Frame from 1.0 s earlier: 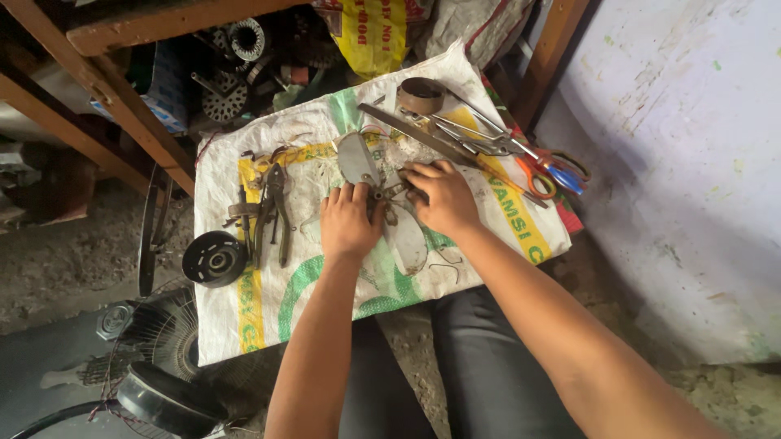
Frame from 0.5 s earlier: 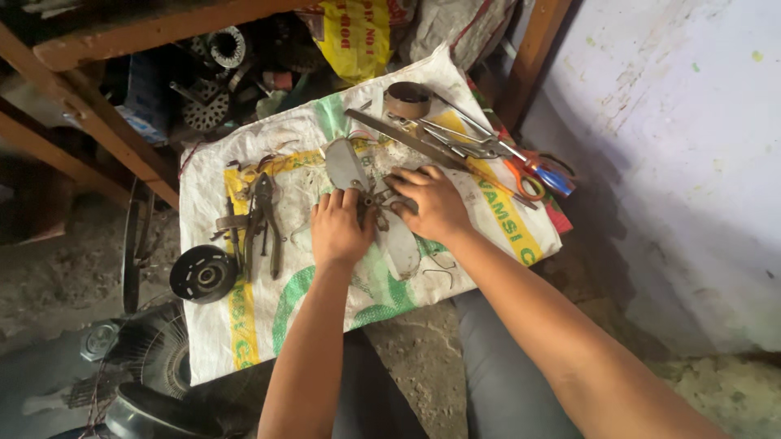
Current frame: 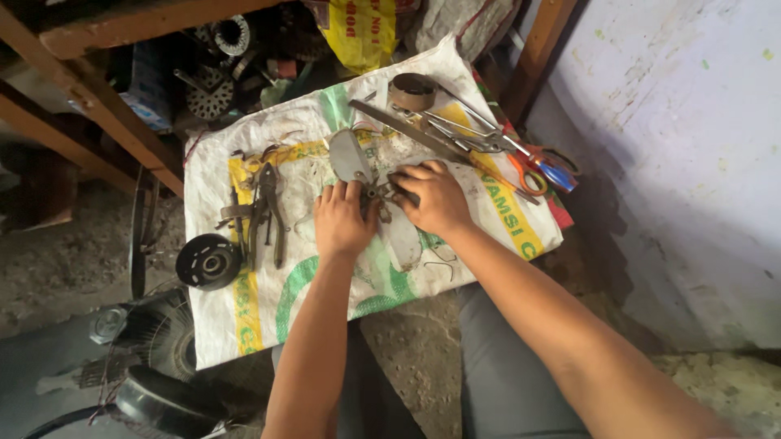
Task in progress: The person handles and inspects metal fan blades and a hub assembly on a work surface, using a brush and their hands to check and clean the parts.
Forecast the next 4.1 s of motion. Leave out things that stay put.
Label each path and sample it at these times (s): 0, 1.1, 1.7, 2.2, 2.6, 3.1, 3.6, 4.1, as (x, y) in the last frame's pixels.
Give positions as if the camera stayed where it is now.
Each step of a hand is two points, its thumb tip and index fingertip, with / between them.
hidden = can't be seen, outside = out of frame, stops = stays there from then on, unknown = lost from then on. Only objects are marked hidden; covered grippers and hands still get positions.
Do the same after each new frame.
small dark scrubbing pad: (405, 195) (407, 198) (404, 200) (420, 182) (401, 188) (406, 184) stops
right hand: (397, 198)/(392, 178) (406, 199)/(398, 177) (403, 200)/(394, 180) (413, 183)/(410, 170) (398, 186)/(396, 179) (403, 184)/(396, 172) (399, 189)/(397, 178) (399, 187)/(397, 181)

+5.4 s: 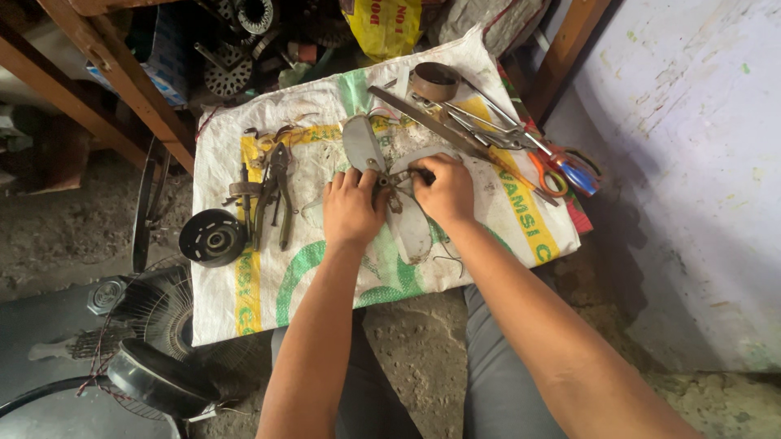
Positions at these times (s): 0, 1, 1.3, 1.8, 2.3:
right hand: (416, 175)/(411, 166) (419, 173)/(417, 167) (423, 174)/(420, 165) (437, 175)/(423, 163) (420, 177)/(409, 166)

